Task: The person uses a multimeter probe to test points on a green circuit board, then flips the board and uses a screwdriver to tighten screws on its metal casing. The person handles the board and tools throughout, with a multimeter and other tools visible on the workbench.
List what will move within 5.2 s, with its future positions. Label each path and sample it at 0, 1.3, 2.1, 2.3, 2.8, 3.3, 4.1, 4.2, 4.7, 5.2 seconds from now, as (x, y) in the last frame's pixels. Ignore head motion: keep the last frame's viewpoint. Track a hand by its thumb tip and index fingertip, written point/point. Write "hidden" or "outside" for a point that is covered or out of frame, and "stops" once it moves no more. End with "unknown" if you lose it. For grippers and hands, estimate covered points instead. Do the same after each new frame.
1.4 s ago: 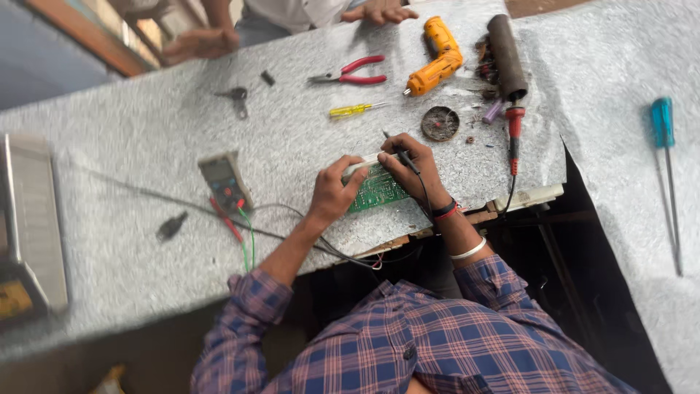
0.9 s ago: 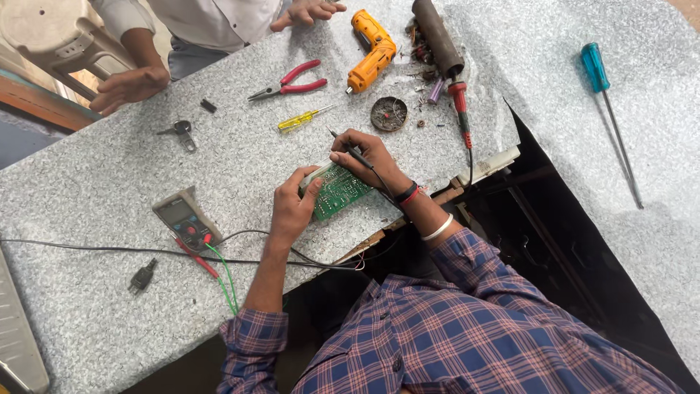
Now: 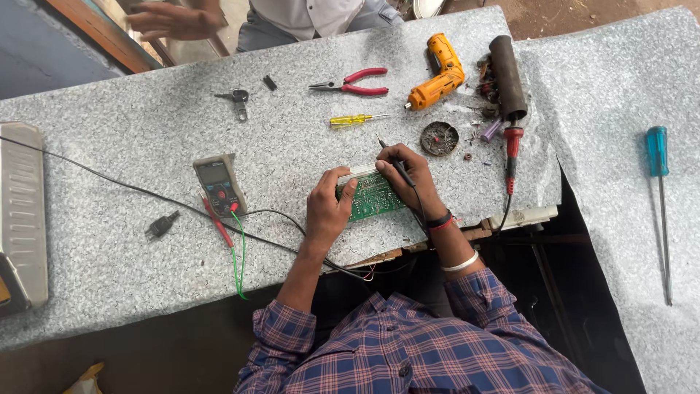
green circuit board with metal casing: (372, 194) (374, 191) (371, 194) (370, 194) (372, 196) (371, 196) (371, 191) (370, 191) (374, 198) (387, 195)
black multimeter probe: (399, 166) (401, 164) (399, 165) (398, 166) (399, 167) (400, 168) (399, 166) (398, 167) (402, 171) (416, 164)
left hand: (356, 179)/(348, 171) (358, 178)/(349, 169) (357, 180)/(348, 170) (357, 182)/(348, 172) (357, 182)/(348, 173) (357, 183)/(348, 174) (365, 199)/(347, 168) (363, 195)/(348, 170) (358, 197)/(350, 176) (373, 195)/(365, 175)
right hand: (378, 164)/(380, 162) (381, 162)/(384, 159) (379, 162)/(382, 159) (379, 163)/(382, 160) (379, 165)/(382, 162) (379, 165)/(383, 162) (380, 162)/(382, 159) (378, 163)/(380, 160) (382, 167)/(383, 163) (397, 160)/(399, 156)

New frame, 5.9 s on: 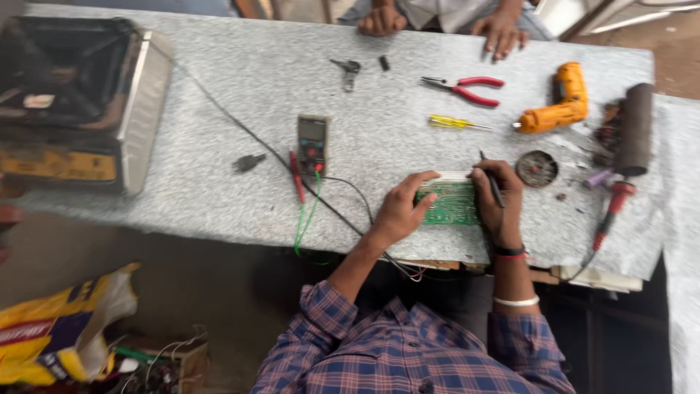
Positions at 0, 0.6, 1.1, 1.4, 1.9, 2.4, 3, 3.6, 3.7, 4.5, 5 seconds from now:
green circuit board with metal casing: (448, 201) (439, 201) (436, 202) (434, 202) (435, 200) (424, 199) (427, 200) (433, 177) stops
black multimeter probe: (492, 183) (482, 186) (478, 188) (481, 188) (481, 188) (471, 188) (467, 190) (492, 140) (473, 142) (471, 150) (469, 150)
left hand: (436, 196)/(437, 174) (426, 188)/(423, 169) (420, 185)/(420, 172) (425, 182)/(428, 169) (437, 175)/(443, 171) (425, 160)/(427, 168) (425, 159)/(425, 170) (431, 134)/(424, 146) (430, 133)/(422, 147) (434, 140)/(427, 146) (429, 146)/(428, 149)
right hand: (477, 171)/(476, 170) (467, 175)/(465, 173) (462, 176)/(461, 174) (462, 174)/(459, 172) (466, 174)/(465, 171) (457, 174)/(457, 171) (454, 175)/(453, 172) (477, 120)/(460, 130) (454, 125)/(447, 133) (451, 142)/(456, 142) (450, 141)/(455, 143)

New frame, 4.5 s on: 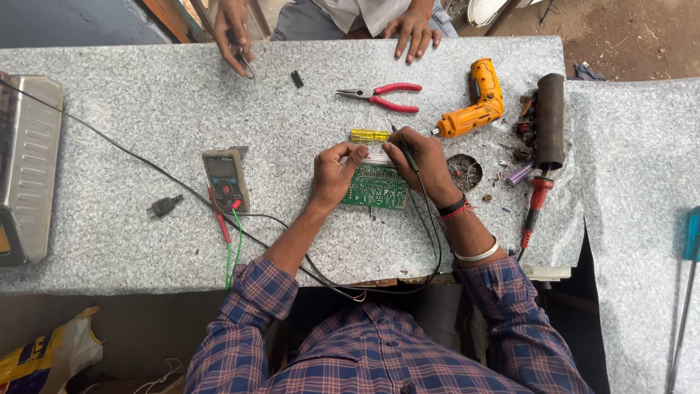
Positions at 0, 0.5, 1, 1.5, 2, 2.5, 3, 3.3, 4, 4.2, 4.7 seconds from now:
green circuit board with metal casing: (375, 185) (372, 186) (374, 189) (375, 190) (375, 189) (370, 181) (400, 198) (376, 182) (385, 181) (390, 179) (388, 187)
black multimeter probe: (407, 152) (405, 153) (408, 151) (407, 153) (410, 151) (406, 146) (409, 146) (411, 146) (415, 146) stops
left hand: (368, 148)/(366, 152) (365, 154)/(367, 155) (363, 160)/(374, 160) (364, 159)/(374, 158) (364, 159)/(374, 158) (346, 139)/(350, 132) (588, 160)/(643, 125) (449, 132)/(453, 117) (362, 183)/(379, 152) (361, 179)/(378, 155) (371, 171)/(381, 162)

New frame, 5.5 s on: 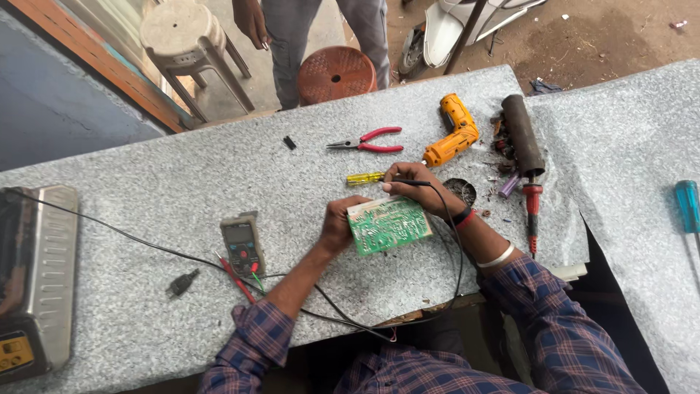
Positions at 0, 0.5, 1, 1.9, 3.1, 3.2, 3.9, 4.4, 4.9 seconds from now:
green circuit board with metal casing: (388, 224) (383, 221) (366, 206) (365, 186) (346, 201) (346, 201) (362, 204) (376, 205) (376, 201)
black multimeter probe: (409, 182) (406, 178) (407, 172) (420, 175) (392, 181) (391, 180) (403, 180) (413, 180) (415, 179)
left hand: (375, 208)/(380, 204) (371, 210)/(370, 204) (352, 198)/(356, 194) (352, 196)/(351, 190) (341, 206)/(339, 193) (342, 205)/(338, 197) (324, 193)/(343, 200) (350, 198)/(356, 204) (362, 205)/(363, 199)
right hand: (384, 187)/(386, 188) (378, 182)/(381, 184) (386, 180)/(377, 176) (396, 184)/(381, 177) (362, 193)/(359, 176) (363, 192)/(358, 175) (374, 193)/(368, 173) (382, 193)/(376, 174) (386, 192)/(379, 172)

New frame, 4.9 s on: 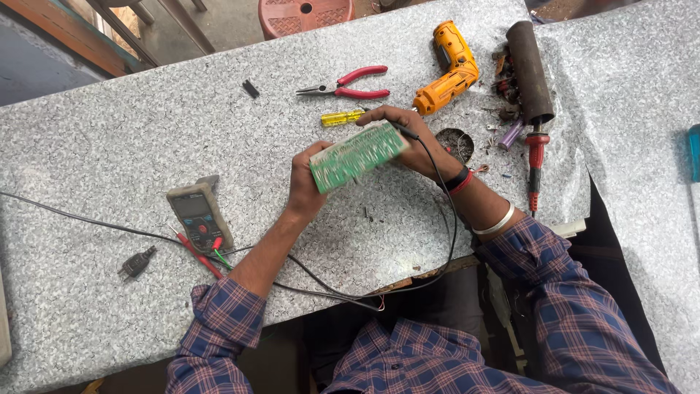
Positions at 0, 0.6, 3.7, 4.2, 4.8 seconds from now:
green circuit board with metal casing: (359, 156) (338, 127) (327, 140) stops
black multimeter probe: (402, 129) (415, 118) hidden hidden hidden
long screwdriver with teal handle: (696, 166) hidden hidden outside outside
left hand: (342, 161)/(344, 155) (331, 140)/(328, 126) (308, 147)/(308, 136) (304, 154)/(299, 134) (306, 154)/(302, 146)
right hand: (369, 146)/(361, 123) (407, 117)/(396, 83) outside outside outside

